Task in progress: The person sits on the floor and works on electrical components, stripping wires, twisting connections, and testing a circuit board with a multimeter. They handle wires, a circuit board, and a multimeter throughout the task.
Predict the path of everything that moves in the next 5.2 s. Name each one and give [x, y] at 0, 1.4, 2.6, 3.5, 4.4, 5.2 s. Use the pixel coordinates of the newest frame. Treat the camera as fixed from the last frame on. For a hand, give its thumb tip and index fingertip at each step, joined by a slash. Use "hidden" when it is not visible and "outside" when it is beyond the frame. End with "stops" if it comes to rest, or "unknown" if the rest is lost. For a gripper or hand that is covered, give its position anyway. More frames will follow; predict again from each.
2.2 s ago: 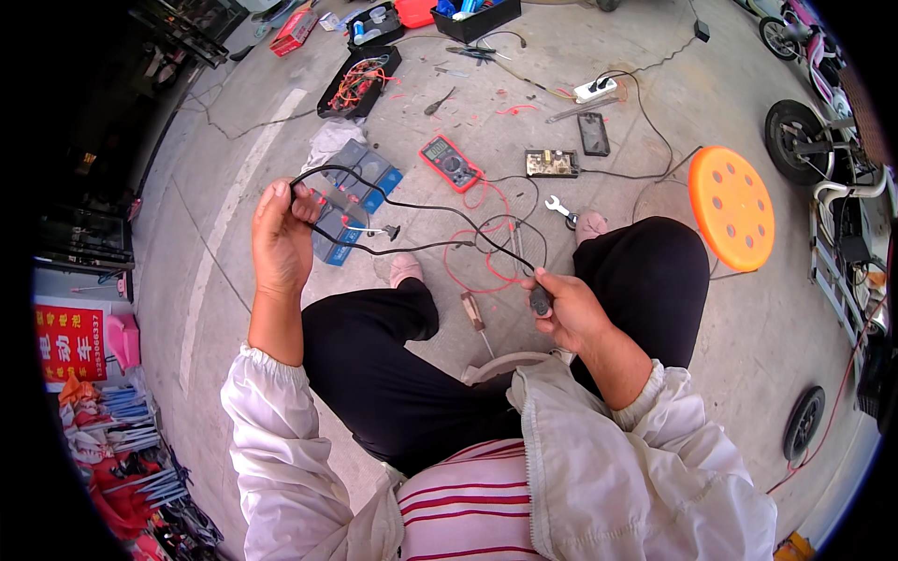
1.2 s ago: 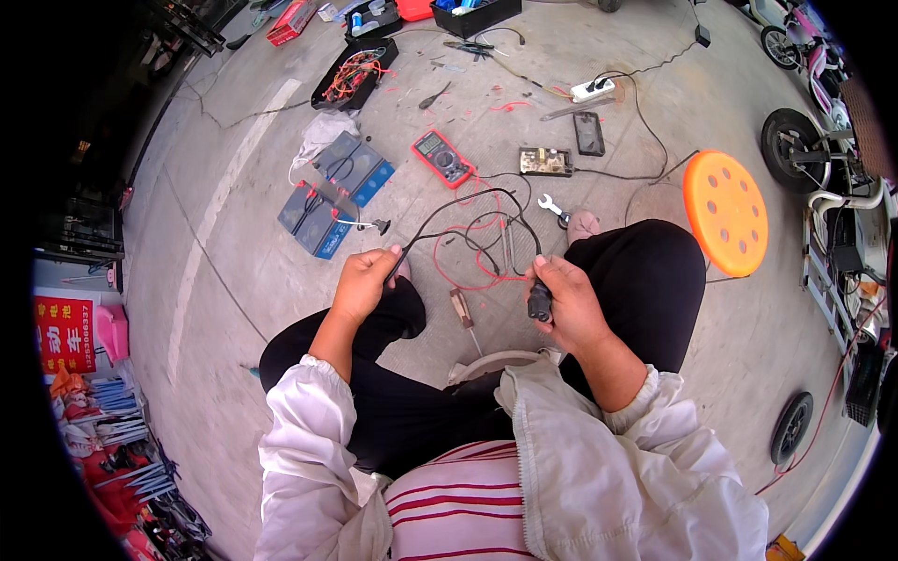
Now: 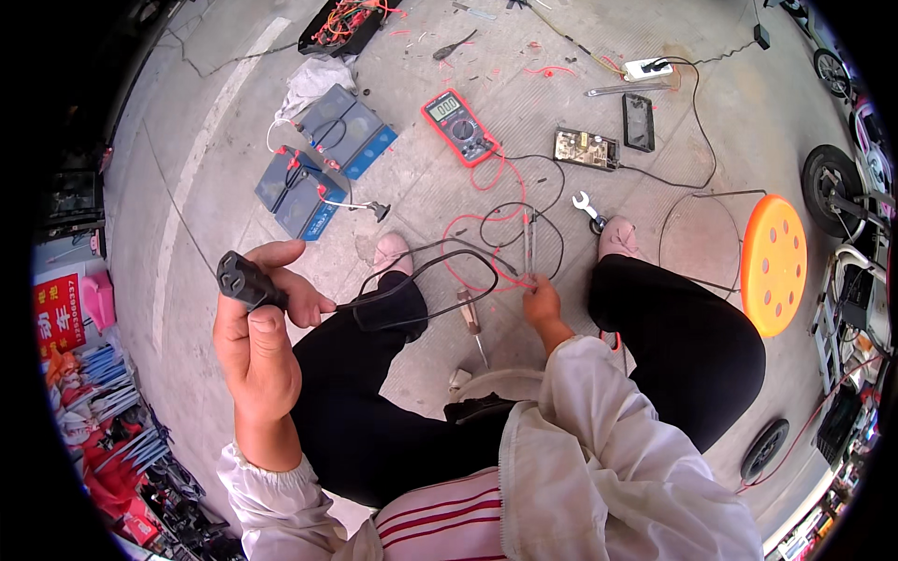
black power cable with plug: [250, 283] [420, 305] [472, 312] [473, 316] [467, 292] [467, 267]
grey test probe with red lead: [533, 252] [543, 339] [554, 364] [550, 367] [535, 340] [551, 335]
left hand: [261, 314]/[292, 247] [466, 342]/[471, 324] [484, 318]/[507, 287] [491, 325]/[509, 278] [480, 302]/[502, 259] [462, 279]/[481, 233]
right hand: [527, 289]/[530, 276] [552, 317]/[543, 314] [488, 362]/[482, 307] [482, 365]/[470, 313] [474, 336]/[477, 278] [486, 328]/[513, 292]

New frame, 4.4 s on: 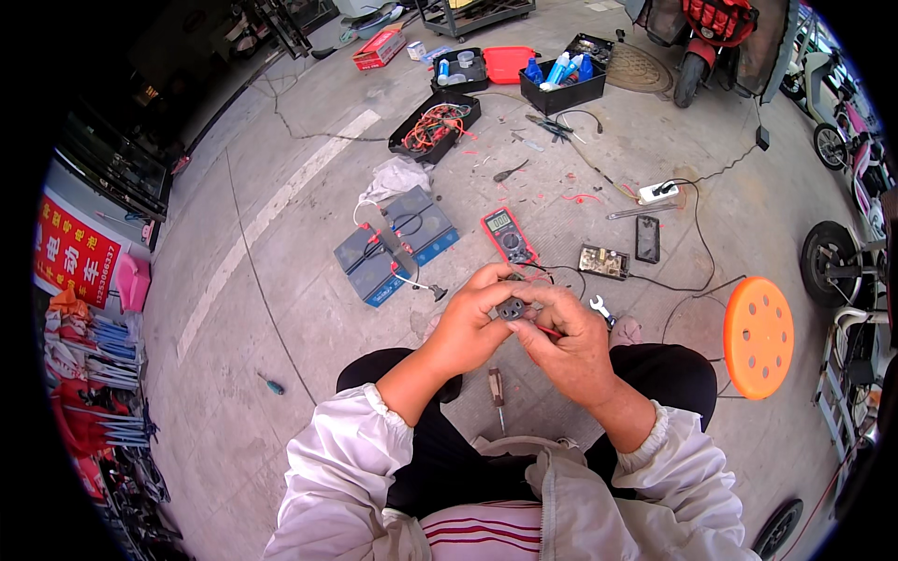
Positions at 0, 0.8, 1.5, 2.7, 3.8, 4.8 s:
black power cable with plug: [512, 307] [514, 295] [397, 269] [347, 319] [395, 271] [342, 295]
grey test probe with red lead: [547, 330] [557, 334] [552, 372] [542, 327] hidden hidden
left hand: [517, 323]/[532, 294] [510, 303]/[524, 275] [413, 265]/[434, 264] [345, 320]/[378, 318] [332, 271]/[361, 297] [345, 284]/[373, 296]
right hand: [514, 328]/[520, 291] [521, 326]/[537, 308] [551, 374]/[545, 371] [545, 325]/[540, 322] [520, 245]/[518, 243] [533, 253]/[525, 237]

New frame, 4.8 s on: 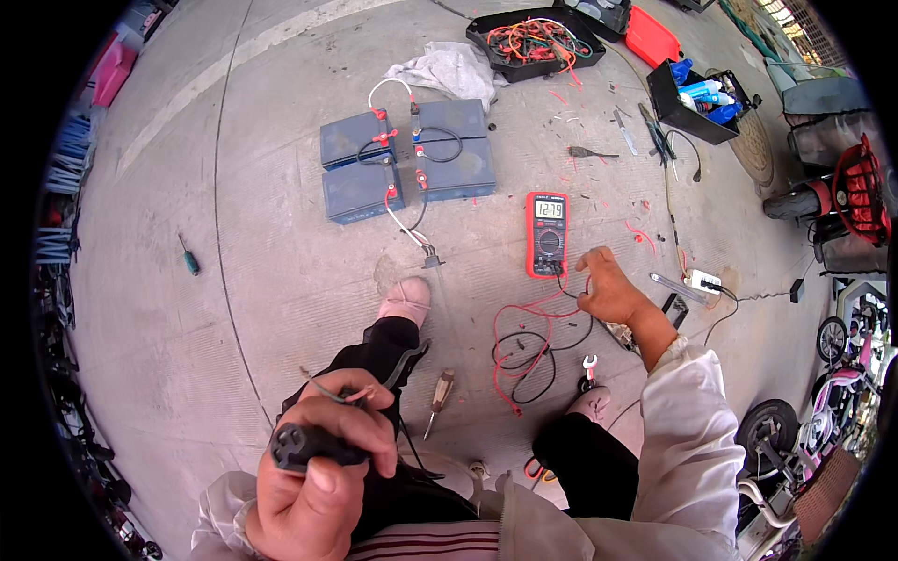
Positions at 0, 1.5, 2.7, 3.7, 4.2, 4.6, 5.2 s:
black power cable with plug: [309, 446] [513, 454] [462, 527] [450, 482] [509, 524] [497, 529] [499, 527]
grey test probe with black lead: hidden hidden [603, 526] [622, 423] outside outside outside
left hand: [325, 466]/[372, 433] [509, 457]/[550, 453] [515, 541]/[506, 489] [501, 484]/[501, 448] [525, 533]/[553, 526] [511, 541]/[532, 529] [507, 535]/[536, 532]
right hand: [577, 292]/[580, 266] outside [583, 375]/[578, 379] [553, 349]/[556, 354] [618, 500]/[606, 480] [572, 520]/[562, 502] [569, 519]/[555, 510]

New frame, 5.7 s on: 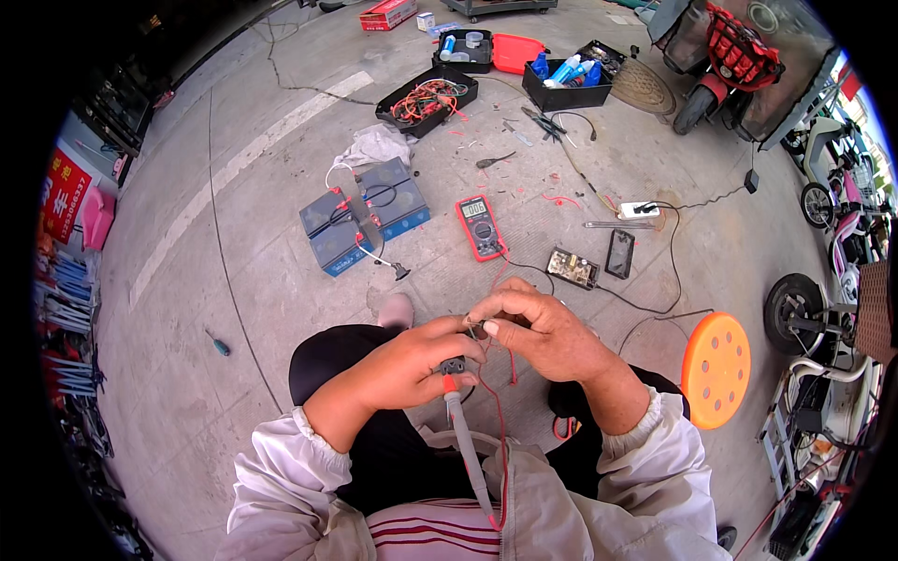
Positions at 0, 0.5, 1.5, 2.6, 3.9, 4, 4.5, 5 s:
black power cable with plug: [452, 366] [452, 365] [441, 345] stops
grey test probe with red lead: [469, 449] [469, 448] [466, 433] stops
left hand: [472, 384]/[480, 361] [471, 385]/[481, 363] [464, 361]/[471, 335] stops
right hand: [491, 331]/[473, 321] [491, 331]/[472, 322] [502, 335]/[488, 306] stops

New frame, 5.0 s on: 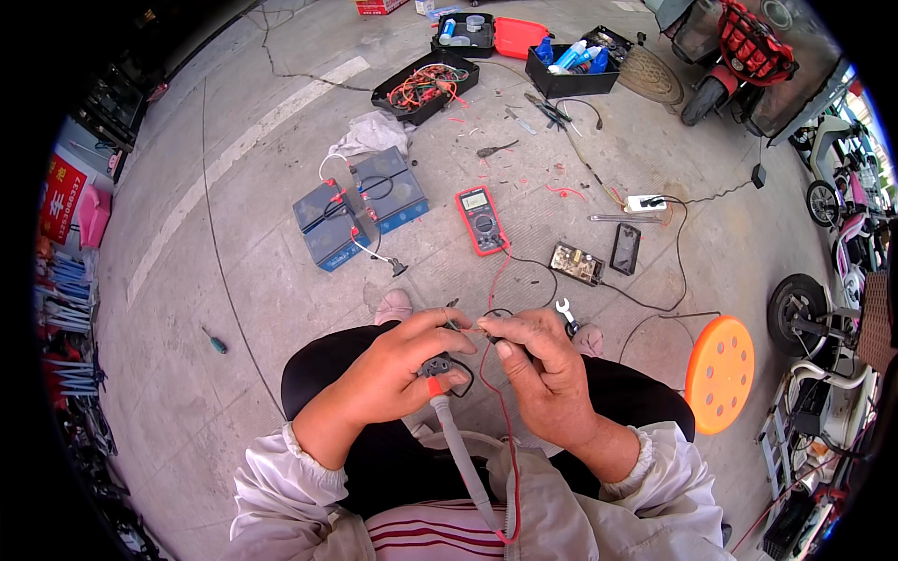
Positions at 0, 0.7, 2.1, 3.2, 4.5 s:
black power cable with plug: [436, 366] [435, 365] [430, 339] [440, 345] [439, 360]
grey test probe with red lead: [463, 457] [462, 460] [516, 420] [495, 417] [480, 433]
grey test probe with black lead: [507, 344] [496, 350] hidden hidden [490, 336]
left hand: [466, 383]/[469, 350] [466, 383]/[468, 352] [453, 350]/[454, 321] [453, 354]/[456, 324] [462, 373]/[467, 344]
right hand: [502, 349]/[485, 324] [496, 355]/[485, 315] [481, 419]/[479, 398] [477, 406]/[462, 391] [494, 337]/[489, 319]

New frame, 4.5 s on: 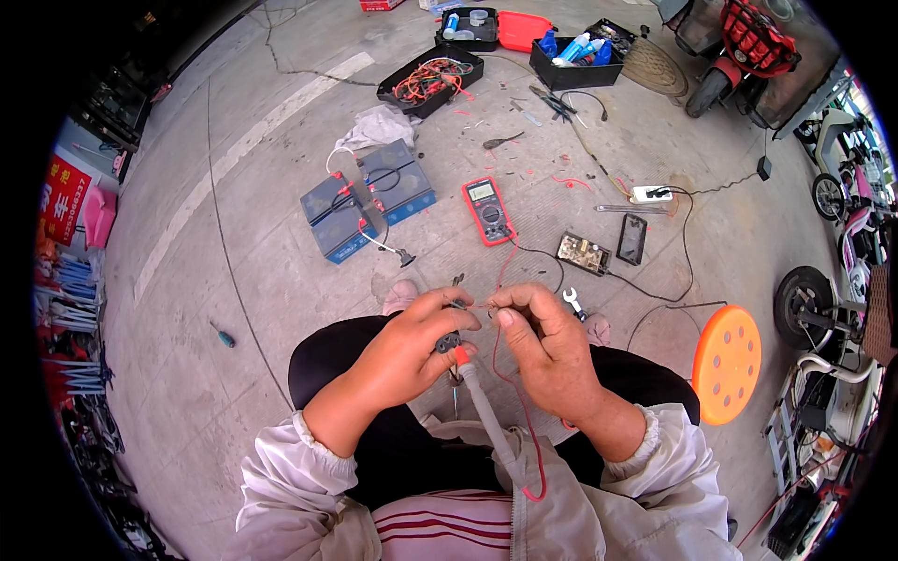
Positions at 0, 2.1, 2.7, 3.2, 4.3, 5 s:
black power cable with plug: [448, 342] [448, 331] [471, 322] [490, 230] [435, 169] [436, 177]
grey test probe with red lead: [488, 417] [513, 398] [475, 370] hidden hidden hidden
grey test probe with black lead: [498, 317] hidden hidden [514, 303] hidden hidden
left hand: [471, 356]/[476, 326] [454, 340]/[468, 306] [404, 251]/[392, 233] [428, 181]/[439, 190] [345, 154]/[354, 173] [340, 161]/[348, 181]
right hand: [503, 318]/[497, 300] [479, 383]/[482, 403] [468, 376]/[471, 386] [506, 295]/[511, 314] [490, 219]/[497, 223] [494, 217]/[501, 228]

